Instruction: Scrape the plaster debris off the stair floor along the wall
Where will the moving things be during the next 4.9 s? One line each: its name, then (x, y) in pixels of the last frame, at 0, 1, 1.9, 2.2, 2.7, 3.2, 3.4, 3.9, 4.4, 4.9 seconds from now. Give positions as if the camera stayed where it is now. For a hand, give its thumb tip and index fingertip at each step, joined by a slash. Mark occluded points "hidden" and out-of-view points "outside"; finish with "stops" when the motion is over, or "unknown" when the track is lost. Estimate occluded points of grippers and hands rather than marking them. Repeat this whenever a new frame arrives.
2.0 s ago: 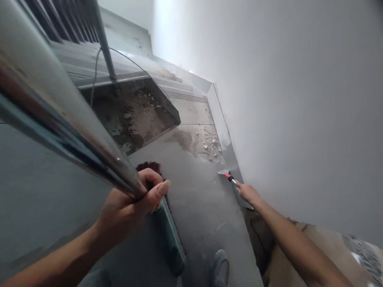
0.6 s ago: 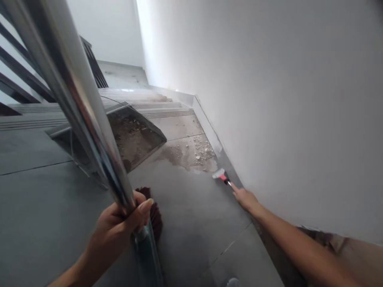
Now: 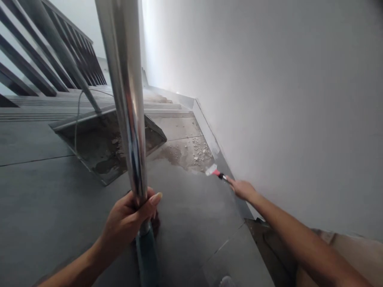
red-handled scraper: (226, 179) (225, 185) (226, 187) (209, 154) (203, 179) (199, 183) (202, 192) (200, 175) (235, 218) (246, 238)
broom with steel handle and maroon bristles: (138, 179) (132, 178) (134, 182) (122, 187) (129, 184) (130, 181) (133, 188) (135, 182) (277, 262) (276, 214)
left hand: (158, 198)/(153, 206) (148, 200)/(144, 211) (149, 198)/(141, 213) (147, 196)/(142, 209) (140, 199)/(133, 213) (134, 201)/(128, 214) (136, 205)/(129, 216) (140, 212)/(143, 215) (271, 278)/(258, 269) (267, 238)/(266, 230)
right hand: (230, 190)/(226, 182) (225, 192)/(223, 184) (227, 188)/(223, 180) (211, 161)/(210, 155) (205, 184)/(203, 176) (200, 192)/(198, 183) (199, 197)/(197, 190) (200, 181)/(200, 172) (244, 236)/(237, 231) (250, 250)/(244, 236)

